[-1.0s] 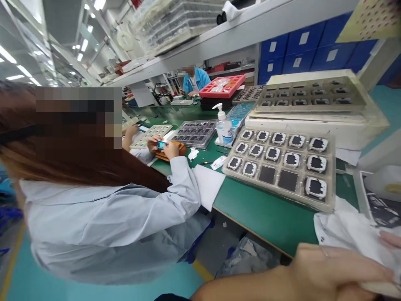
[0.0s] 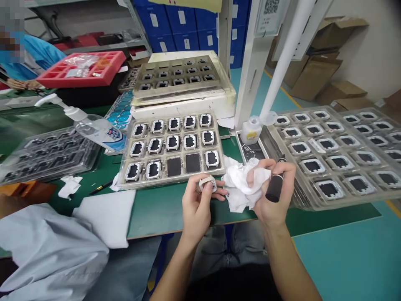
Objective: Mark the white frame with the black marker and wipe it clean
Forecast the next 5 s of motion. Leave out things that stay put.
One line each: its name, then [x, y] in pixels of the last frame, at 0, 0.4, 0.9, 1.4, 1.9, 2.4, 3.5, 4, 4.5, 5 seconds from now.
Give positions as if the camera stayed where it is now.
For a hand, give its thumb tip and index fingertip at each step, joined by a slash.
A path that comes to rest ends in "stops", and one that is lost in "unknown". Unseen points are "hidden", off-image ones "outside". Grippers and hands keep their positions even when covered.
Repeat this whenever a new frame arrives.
white watch frame: [207, 183] [229, 190] [240, 201] [208, 185] [205, 188] [219, 198] [209, 187] [207, 190] [212, 192] [214, 195]
white wiping cloth: [243, 184] [243, 180] [246, 180] [247, 184] [238, 183] [240, 179] [240, 183] [229, 183] [227, 182] [226, 183]
black marker: [276, 181] [274, 189] [279, 192] [287, 192] [271, 200] [268, 200] [277, 195] [252, 201] [243, 199] [238, 198]
left hand: [212, 180]/[212, 180] [232, 193]/[235, 188] [241, 205]/[247, 191] [212, 186]/[212, 183] [211, 183]/[211, 183] [218, 199]/[223, 193] [213, 182]/[212, 176] [215, 190]/[211, 178] [218, 195]/[216, 181] [219, 196]/[222, 186]
right hand: [258, 172]/[273, 176] [254, 181]/[270, 185] [252, 182]/[277, 186] [267, 180]/[282, 189] [255, 185]/[268, 196] [238, 197]/[250, 207] [259, 184]/[272, 192] [231, 190]/[246, 190] [225, 193]/[239, 194] [222, 190]/[235, 193]

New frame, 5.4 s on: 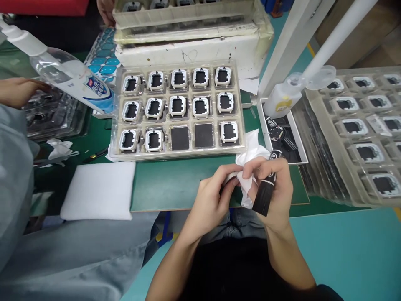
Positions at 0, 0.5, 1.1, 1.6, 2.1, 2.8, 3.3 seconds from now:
black marker: [266, 187] [277, 184] [277, 186] [274, 185] [282, 189] [285, 187] [276, 186]
left hand: [236, 179]/[244, 171] [238, 177]/[236, 163] [237, 178]/[241, 173] [234, 182]/[244, 179] [238, 179]/[239, 168] [237, 175]/[229, 161] [239, 174]/[232, 160]
right hand: [241, 177]/[260, 180] [255, 177]/[271, 177] [251, 179]/[270, 179] [249, 178]/[267, 181] [257, 174]/[276, 180] [259, 175]/[279, 177] [253, 176]/[271, 180]

